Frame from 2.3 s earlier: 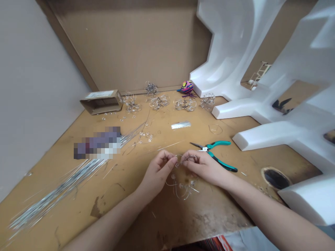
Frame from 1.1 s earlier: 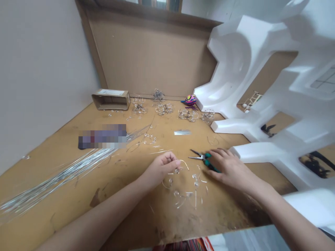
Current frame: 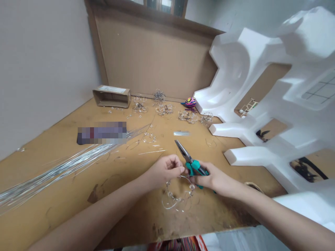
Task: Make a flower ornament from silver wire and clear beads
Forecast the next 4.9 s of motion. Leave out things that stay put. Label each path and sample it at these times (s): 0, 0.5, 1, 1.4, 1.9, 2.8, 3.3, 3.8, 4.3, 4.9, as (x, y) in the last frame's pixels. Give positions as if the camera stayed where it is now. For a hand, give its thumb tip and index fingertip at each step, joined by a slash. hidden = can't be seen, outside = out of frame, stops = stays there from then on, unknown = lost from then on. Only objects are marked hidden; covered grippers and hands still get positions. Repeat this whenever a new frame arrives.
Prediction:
silver wire ring with clear beads: (180, 190) (178, 187) (181, 190) (183, 193) (184, 193) (180, 188) (180, 190) (177, 194) (177, 200) (175, 204)
teal-handled needle-nose pliers: (193, 165) (202, 163) (207, 167) (199, 166) (202, 166) (206, 172) (207, 173) (212, 172) (219, 189) (218, 195)
left hand: (187, 169)/(178, 170) (184, 165)/(177, 167) (187, 169)/(179, 170) (189, 172)/(183, 174) (187, 171)/(183, 173) (186, 162)/(182, 171) (185, 164)/(183, 173) (185, 163)/(182, 173) (186, 167)/(182, 175) (188, 172)/(182, 176)
right hand: (190, 179)/(189, 175) (200, 175)/(198, 173) (200, 178)/(200, 172) (186, 179)/(190, 173) (191, 178)/(192, 172) (195, 180)/(196, 178) (195, 181)/(196, 180) (204, 179)/(204, 181) (225, 198)/(227, 199) (226, 207)/(225, 204)

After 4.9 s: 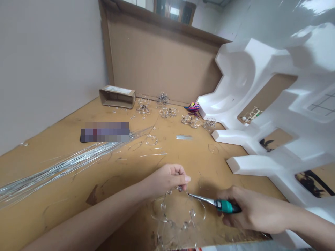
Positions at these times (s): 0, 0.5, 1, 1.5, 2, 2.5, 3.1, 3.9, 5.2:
silver wire ring with clear beads: (178, 211) (177, 210) (175, 208) (175, 209) (177, 206) (179, 200) (178, 207) (178, 210) (193, 196)
teal-handled needle-nose pliers: (222, 205) (224, 201) (220, 199) (221, 201) (222, 203) (221, 196) (227, 199) (221, 204) (229, 193)
left hand: (192, 179)/(185, 183) (191, 183)/(185, 186) (191, 185)/(186, 189) (193, 186)/(187, 190) (193, 183)/(187, 187) (191, 176)/(185, 181) (189, 173)/(184, 180) (190, 176)/(185, 182) (188, 172)/(185, 182)
right hand: (231, 219)/(230, 216) (236, 208)/(233, 211) (228, 204)/(227, 203) (229, 206)/(230, 206) (230, 209)/(233, 215) (230, 205)/(232, 210) (236, 208)/(236, 213) (230, 213)/(229, 217) (236, 203)/(230, 201)

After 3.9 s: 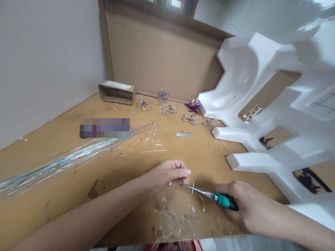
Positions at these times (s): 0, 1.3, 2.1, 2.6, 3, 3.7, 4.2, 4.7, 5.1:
silver wire ring with clear beads: (178, 204) (193, 191) (192, 190) (192, 189) (192, 186) (192, 184) (193, 183) (193, 182) (191, 180)
teal-handled needle-nose pliers: (220, 199) (228, 189) (238, 188) (218, 184) (219, 182) (216, 184) (220, 183) (218, 182) (216, 183)
left hand: (190, 171)/(186, 178) (188, 168)/(185, 178) (186, 167)/(183, 177) (188, 170)/(184, 180) (187, 165)/(184, 177) (185, 164)/(181, 175) (187, 166)/(186, 180) (186, 166)/(184, 180) (185, 165)/(183, 178)
right hand: (229, 208)/(228, 211) (234, 198)/(229, 196) (241, 194)/(233, 185) (223, 190)/(224, 188) (224, 184)/(220, 179) (221, 185)/(223, 186) (223, 183)/(226, 184) (221, 184)/(224, 181) (223, 185)/(225, 188)

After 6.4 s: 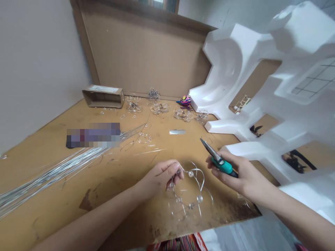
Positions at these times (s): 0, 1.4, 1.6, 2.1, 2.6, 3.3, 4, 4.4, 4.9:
silver wire ring with clear beads: (187, 190) (171, 162) (173, 162) (177, 159) (178, 157) (177, 161) (179, 168) (179, 172) (182, 163)
teal-handled needle-nose pliers: (221, 163) (189, 151) (190, 151) (191, 147) stops
left hand: (180, 164)/(182, 179) (166, 148)/(168, 150) (166, 148)/(169, 150) (168, 149)/(173, 150) (168, 151)/(168, 150) (166, 156)/(174, 152) (172, 163)/(174, 158) (177, 162)/(175, 159) (173, 169)/(181, 162)
right hand: (215, 173)/(208, 166) (189, 152)/(189, 147) (187, 150)/(186, 145) (179, 148)/(176, 151) (184, 147)/(180, 149) (181, 150)/(180, 153) (180, 163)/(172, 157) (175, 159)/(175, 161) (184, 149)/(186, 153)

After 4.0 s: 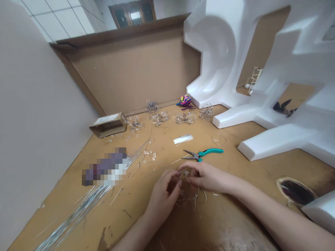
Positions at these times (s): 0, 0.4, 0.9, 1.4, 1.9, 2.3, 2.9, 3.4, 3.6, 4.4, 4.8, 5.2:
silver wire ring with clear beads: (188, 187) (189, 193) (192, 179) (190, 184) (185, 185) (183, 179) (181, 177) (176, 172) (172, 167) (174, 165) (174, 170) (176, 170)
left hand: (179, 182)/(181, 175) (184, 181)/(182, 176) (179, 193)/(187, 182) (183, 194)/(187, 189) (181, 186)/(180, 177) (176, 179)/(178, 180) (172, 176)/(172, 178) (166, 173)/(168, 174) (161, 170)/(164, 171) (164, 170)/(166, 169) stops
right hand: (188, 182)/(178, 174) (182, 177)/(184, 177) (190, 162)/(195, 165) (187, 168)/(192, 169) (185, 170)/(178, 171) (190, 173)/(180, 166) (193, 167)/(182, 158) (194, 159)/(186, 155) (189, 165)/(185, 156) (187, 171)/(179, 161) (188, 162)/(183, 152) (187, 160)/(184, 155)

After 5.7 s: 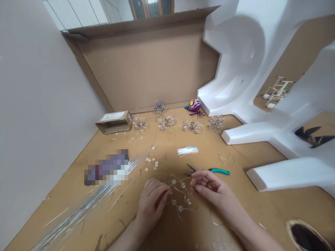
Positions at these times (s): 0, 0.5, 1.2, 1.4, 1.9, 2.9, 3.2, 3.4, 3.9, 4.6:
left hand: (167, 193)/(171, 190) (167, 192)/(169, 194) (165, 201)/(169, 198) (162, 202)/(168, 194) (165, 193)/(166, 188) (165, 185)/(166, 184) (165, 187)/(166, 185) (166, 186)/(167, 185) (165, 185)/(167, 185) (168, 172)/(170, 171)
right hand: (196, 186)/(193, 178) (193, 185)/(190, 180) (199, 157)/(197, 157) (189, 153)/(188, 147) unknown

